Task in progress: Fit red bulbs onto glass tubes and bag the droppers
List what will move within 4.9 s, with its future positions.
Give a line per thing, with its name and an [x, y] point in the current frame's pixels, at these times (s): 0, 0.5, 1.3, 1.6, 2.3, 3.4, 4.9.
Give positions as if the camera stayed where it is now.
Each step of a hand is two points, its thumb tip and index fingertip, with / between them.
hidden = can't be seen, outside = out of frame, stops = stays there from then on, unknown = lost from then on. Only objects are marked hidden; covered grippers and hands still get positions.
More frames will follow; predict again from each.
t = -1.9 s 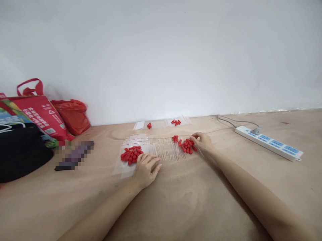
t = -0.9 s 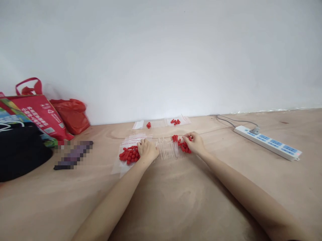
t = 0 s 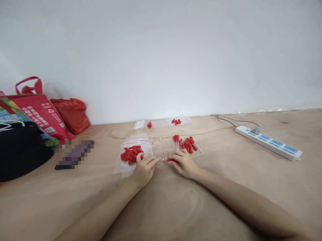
red rubber bulb: [171, 159] [171, 161] [171, 162] [171, 163] [172, 164] [202, 135] hidden
clear glass tube: [160, 159] [161, 161] [162, 163] [162, 164] [162, 164] [204, 147] hidden
left hand: [156, 162]/[162, 161] [156, 163]/[163, 161] [154, 164]/[164, 162] [155, 165]/[164, 164] [156, 165]/[164, 165] [160, 165]/[163, 160] [157, 152]/[157, 153]
right hand: [170, 162]/[167, 161] [170, 163]/[166, 161] [169, 164]/[168, 165] [169, 166]/[168, 165] [168, 167]/[167, 167] [199, 138]/[199, 136] [181, 144]/[181, 146]

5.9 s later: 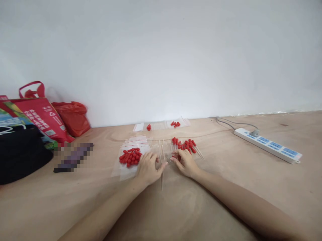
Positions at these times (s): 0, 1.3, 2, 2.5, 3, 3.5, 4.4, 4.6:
red rubber bulb: [175, 156] [171, 161] [170, 165] [170, 168] [171, 155] [195, 138] hidden hidden
clear glass tube: [162, 167] [160, 163] [162, 165] [161, 167] [162, 162] [200, 149] hidden hidden
left hand: [165, 163]/[159, 163] [156, 164]/[162, 163] [156, 166]/[165, 166] [159, 167]/[164, 167] [162, 166]/[166, 160] [159, 166]/[161, 164] [153, 159]/[153, 160] [154, 153]/[153, 151]
right hand: [172, 158]/[172, 156] [170, 163]/[166, 163] [169, 168]/[166, 168] [167, 169]/[166, 169] [167, 159]/[166, 152] [194, 140]/[194, 138] [192, 145]/[195, 146] [190, 144]/[194, 145]

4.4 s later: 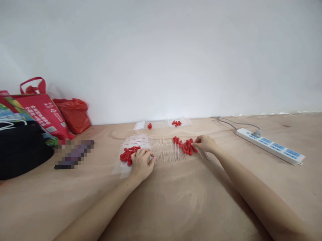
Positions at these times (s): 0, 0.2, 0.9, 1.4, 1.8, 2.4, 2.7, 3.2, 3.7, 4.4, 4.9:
red rubber bulb: hidden [193, 145] [171, 158] [175, 158] [173, 160] [172, 162] [171, 165] [171, 166] [171, 170] [175, 163] [174, 169]
clear glass tube: hidden hidden [162, 145] [163, 158] [160, 170] [159, 165] [160, 165] [161, 168] [162, 171] [163, 165] [163, 169]
left hand: [154, 158]/[153, 158] [155, 151]/[154, 149] [163, 143]/[160, 145] [167, 167]/[161, 168] [156, 175]/[155, 172] [160, 165]/[160, 167] [161, 166]/[162, 168] [162, 168]/[164, 170] [162, 169]/[164, 173] [160, 166]/[163, 166] [161, 168]/[162, 172]
right hand: [193, 145]/[196, 146] [191, 144]/[195, 144] [174, 162]/[177, 162] [177, 161]/[174, 158] [177, 165]/[171, 162] [171, 165]/[169, 161] [170, 168]/[166, 165] [168, 169]/[165, 168] [169, 172]/[167, 172] [171, 167]/[171, 165] [169, 171]/[170, 171]

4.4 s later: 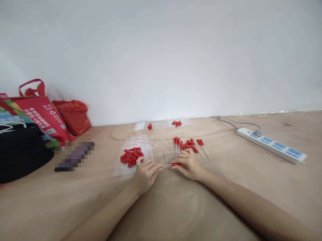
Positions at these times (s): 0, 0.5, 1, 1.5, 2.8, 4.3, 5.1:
red rubber bulb: [176, 164] [175, 169] [175, 157] [201, 132] hidden [201, 142] [201, 142]
clear glass tube: [164, 166] [164, 170] [165, 163] [202, 146] hidden [207, 151] [207, 151]
red rubber bulb: hidden hidden hidden hidden [190, 140] [172, 163] [173, 167]
clear glass tube: hidden hidden hidden hidden [163, 151] [162, 163] [163, 167]
left hand: [161, 167]/[163, 167] [162, 169]/[163, 173] [162, 167]/[165, 168] [165, 172]/[167, 167] [162, 151]/[161, 152] [158, 165]/[165, 164] [156, 167]/[166, 167]
right hand: [172, 168]/[172, 166] [170, 172]/[171, 171] [170, 163]/[170, 157] [197, 134]/[199, 130] [191, 139]/[192, 141] [171, 166]/[169, 165] [171, 169]/[168, 169]

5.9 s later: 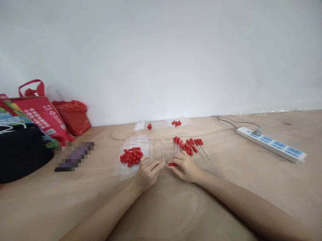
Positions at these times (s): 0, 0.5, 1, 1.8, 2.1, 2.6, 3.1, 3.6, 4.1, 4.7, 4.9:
red rubber bulb: [172, 165] [174, 168] [175, 157] [199, 140] [199, 140] stops
clear glass tube: [163, 165] [163, 169] [165, 164] [205, 151] [205, 151] stops
red rubber bulb: hidden hidden hidden hidden [189, 145] [185, 148] [177, 158] [178, 153] [173, 160] stops
clear glass tube: hidden hidden hidden hidden hidden [161, 152] [162, 149] [161, 151] [162, 161] stops
left hand: [161, 166]/[165, 165] [162, 169]/[163, 172] [164, 166]/[165, 166] [163, 168]/[165, 166] [163, 168]/[165, 167] [162, 155]/[160, 154] [165, 152]/[162, 151] [156, 155]/[157, 157] [154, 163]/[160, 162] [156, 165]/[164, 161] [157, 164]/[164, 163]
right hand: [170, 168]/[169, 167] [170, 172]/[169, 171] [171, 162]/[168, 155] [196, 141]/[196, 138] [190, 147]/[187, 145] [184, 148]/[185, 148] [177, 161]/[178, 160] [177, 157]/[178, 156] [173, 162]/[170, 162] stops

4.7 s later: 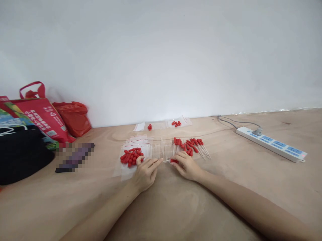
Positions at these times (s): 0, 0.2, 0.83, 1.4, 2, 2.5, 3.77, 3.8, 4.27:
red rubber bulb: [174, 161] [173, 162] [172, 165] [172, 165] [172, 166] [172, 166] [199, 138] [199, 138] hidden
clear glass tube: [164, 161] [164, 163] [163, 166] [163, 164] [163, 166] [164, 166] [206, 150] [206, 150] hidden
left hand: [156, 166]/[165, 161] [157, 165]/[165, 163] [157, 166]/[164, 166] [159, 164]/[162, 165] [162, 165]/[165, 169] [163, 165]/[166, 169] [160, 165]/[161, 160] [160, 165]/[161, 160] [161, 147]/[159, 146]
right hand: [173, 164]/[169, 162] [172, 164]/[169, 164] [172, 167]/[168, 167] [171, 168]/[169, 165] [170, 167]/[171, 168] [168, 167]/[170, 168] [196, 139]/[197, 137] [196, 139]/[197, 137] [195, 149]/[197, 151]

